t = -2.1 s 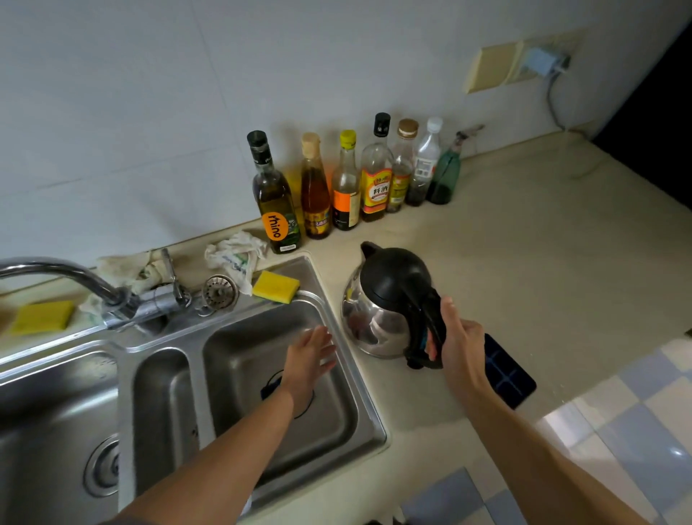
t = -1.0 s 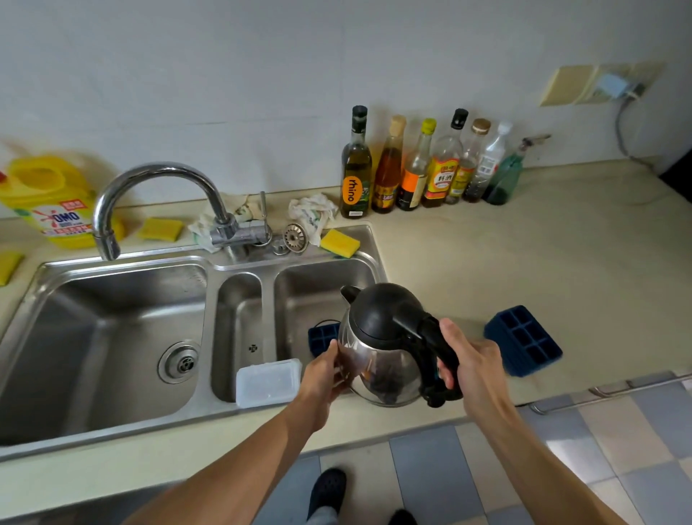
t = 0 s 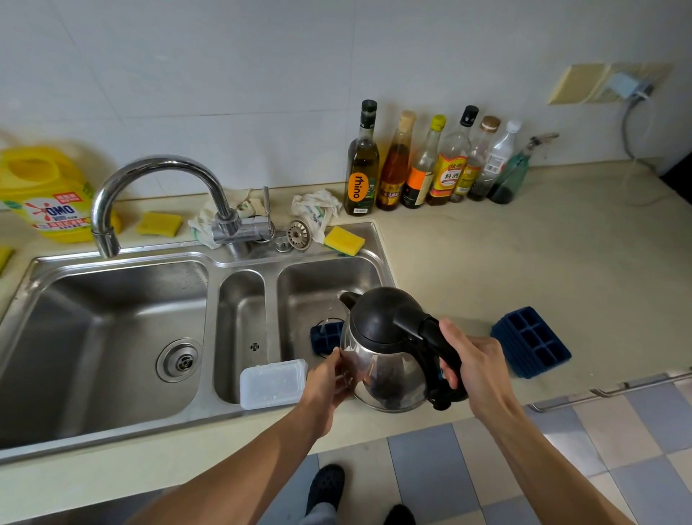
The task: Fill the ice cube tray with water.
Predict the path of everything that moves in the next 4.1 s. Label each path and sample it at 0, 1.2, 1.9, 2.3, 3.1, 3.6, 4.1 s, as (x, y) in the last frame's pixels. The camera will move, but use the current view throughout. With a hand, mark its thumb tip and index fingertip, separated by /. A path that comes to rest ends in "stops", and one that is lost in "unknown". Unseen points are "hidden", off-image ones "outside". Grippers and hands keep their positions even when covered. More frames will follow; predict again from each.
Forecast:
steel kettle with black lid and handle: (390, 350) (402, 353) (409, 347) (405, 344) (397, 343) (419, 317) (436, 261)
left hand: (338, 354)/(352, 362) (352, 357)/(372, 367) (359, 348)/(375, 357) (354, 345)/(370, 353) (347, 345)/(363, 353) (368, 304)/(371, 307) (411, 240)/(415, 238)
right hand: (441, 321)/(433, 360) (460, 326)/(454, 367) (469, 318)/(464, 357) (462, 311)/(459, 351) (452, 310)/(447, 350) (483, 294)/(472, 327) (490, 239)/(472, 265)

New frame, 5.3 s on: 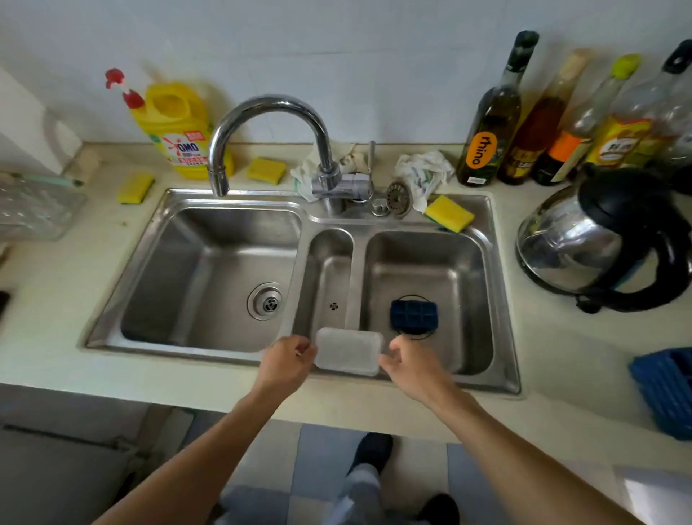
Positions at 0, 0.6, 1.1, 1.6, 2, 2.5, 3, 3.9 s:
dark blue ice cube tray: (414, 316) (414, 316) (414, 316) (414, 316) (414, 316) (414, 316) (415, 314) (476, 288)
clear plastic tray lid: (348, 351) (366, 324) (421, 302) (417, 311) (416, 312) (417, 313) (416, 313) (475, 288)
left hand: (312, 346)/(310, 349) (338, 326)/(332, 328) (394, 299)/(395, 297) (395, 307)/(389, 304) (395, 311)/(389, 310) (392, 309)/(386, 306) (393, 309)/(386, 304) (459, 246)/(454, 271)
right hand: (381, 352)/(388, 347) (393, 326)/(395, 330) (446, 310)/(443, 312) (436, 317)/(433, 314) (439, 317)/(438, 317) (438, 319)/(434, 323) (437, 318)/(432, 321) (501, 247)/(491, 296)

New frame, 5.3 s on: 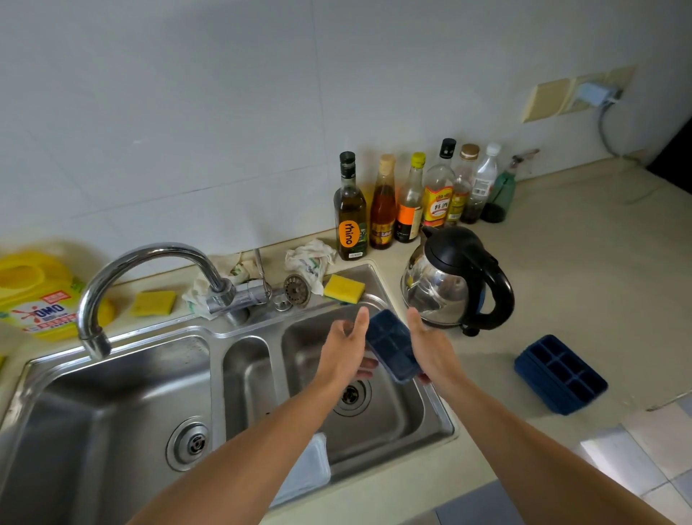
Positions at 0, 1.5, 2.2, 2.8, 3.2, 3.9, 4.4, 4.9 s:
dark blue ice cube tray: (394, 345) (484, 376) stops
dark blue ice cube tray: (564, 370) (564, 370) (522, 361) (508, 352) (377, 363) (349, 388) (351, 385) (343, 390)
clear plastic tray lid: (394, 344) (484, 374) stops
left hand: (364, 307)/(364, 327) (465, 371)/(472, 365) (519, 353)/(525, 349) (513, 336)/(510, 346) (356, 362)/(360, 363) (330, 391)/(334, 391) (329, 373)/(332, 372) (376, 332)/(384, 341)
right hand: (410, 308)/(405, 347) (503, 378)/(507, 384) (552, 384)/(570, 353) (551, 377)/(560, 344) (397, 371)/(401, 332) (368, 386)/(356, 375) (382, 347)/(378, 342) (524, 242)/(521, 259)

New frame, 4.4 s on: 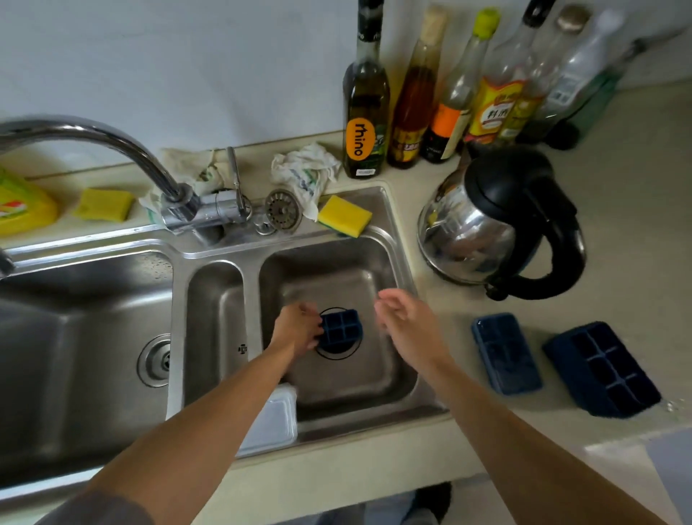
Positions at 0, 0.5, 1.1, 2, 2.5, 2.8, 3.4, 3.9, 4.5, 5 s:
steel kettle with black lid and handle: (495, 219) (495, 219) (484, 225) (394, 327) (405, 352) (401, 357) (395, 359) (396, 360) (396, 367) (408, 368)
left hand: (312, 318)/(316, 316) (372, 286)/(382, 300) (352, 304)/(364, 312) (320, 327)/(346, 347) (338, 362)/(366, 369) (334, 371)/(361, 370) (330, 375)/(357, 382) (329, 379)/(352, 380) (331, 390)/(350, 386) (339, 388)/(361, 386)
right hand: (378, 303)/(375, 294) (643, 190)/(621, 216) (579, 200)/(535, 252) (498, 340)/(466, 383) (485, 352)/(485, 423) (472, 354)/(475, 424) (456, 352)/(459, 417) (454, 351)/(461, 417) (460, 366)/(473, 438) (481, 364)/(497, 445)

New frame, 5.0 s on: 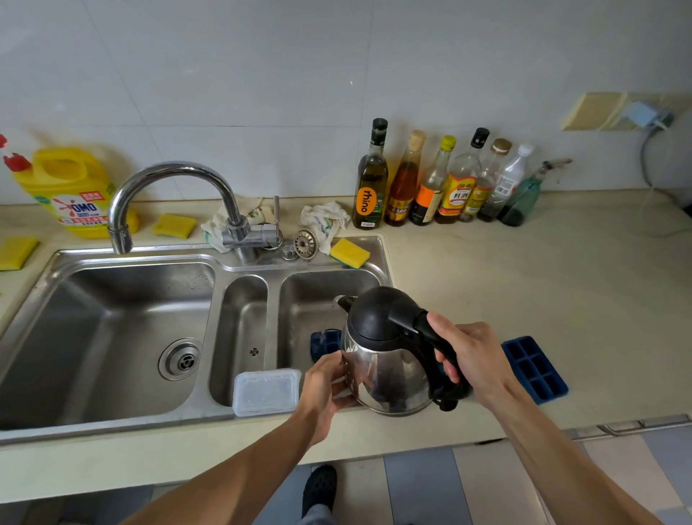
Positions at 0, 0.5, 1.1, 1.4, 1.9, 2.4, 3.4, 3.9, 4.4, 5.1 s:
steel kettle with black lid and handle: (389, 351) (398, 350) (402, 348) (404, 348) (406, 350) (403, 346) (423, 267) (443, 266) stops
left hand: (338, 357)/(354, 361) (348, 354)/(363, 360) (352, 350)/(365, 356) (354, 349)/(366, 355) (355, 350)/(368, 358) (353, 345)/(366, 353) (385, 257)/(393, 250) (412, 260)/(414, 247) (285, 331)/(288, 333) (241, 384)/(238, 392)
right hand: (428, 312)/(435, 356) (439, 310)/(448, 355) (446, 307)/(454, 353) (449, 307)/(458, 353) (454, 310)/(461, 357) (448, 304)/(455, 351) (470, 237)/(449, 271) (484, 250)/(468, 273) (367, 310)/(370, 315) (292, 380)/(300, 382)

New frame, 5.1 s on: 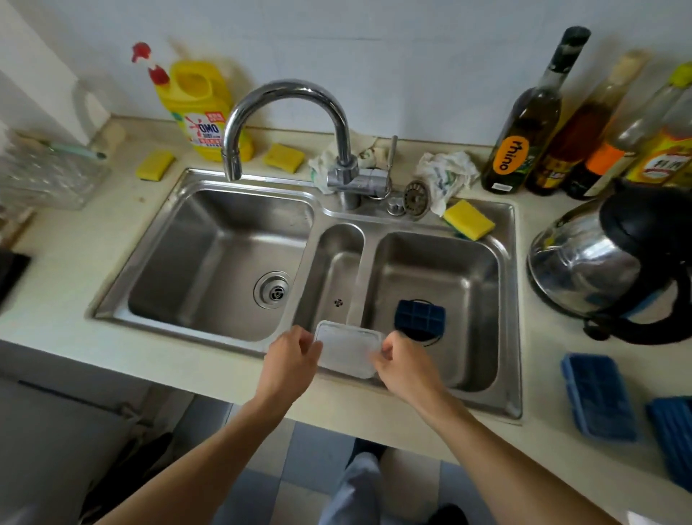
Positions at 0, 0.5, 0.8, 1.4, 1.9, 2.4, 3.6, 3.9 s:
dark blue ice cube tray: (419, 318) (419, 318) (419, 318) (419, 318) (423, 315) (434, 305) (472, 299) (497, 277)
clear plastic tray lid: (347, 350) (424, 315) (420, 316) (421, 320) (422, 321) (431, 309) (465, 297) (489, 277)
left hand: (319, 340)/(316, 347) (402, 305)/(401, 305) (401, 309)/(396, 309) (397, 310)/(394, 308) (394, 306)/(395, 308) (424, 273)/(410, 292) (451, 267)/(450, 237) (494, 201)/(470, 247)
right hand: (371, 351)/(380, 355) (451, 319)/(449, 320) (440, 318)/(435, 314) (444, 323)/(440, 323) (444, 324)/(438, 324) (453, 313)/(451, 316) (494, 250)/(488, 292) (528, 247)/(503, 292)

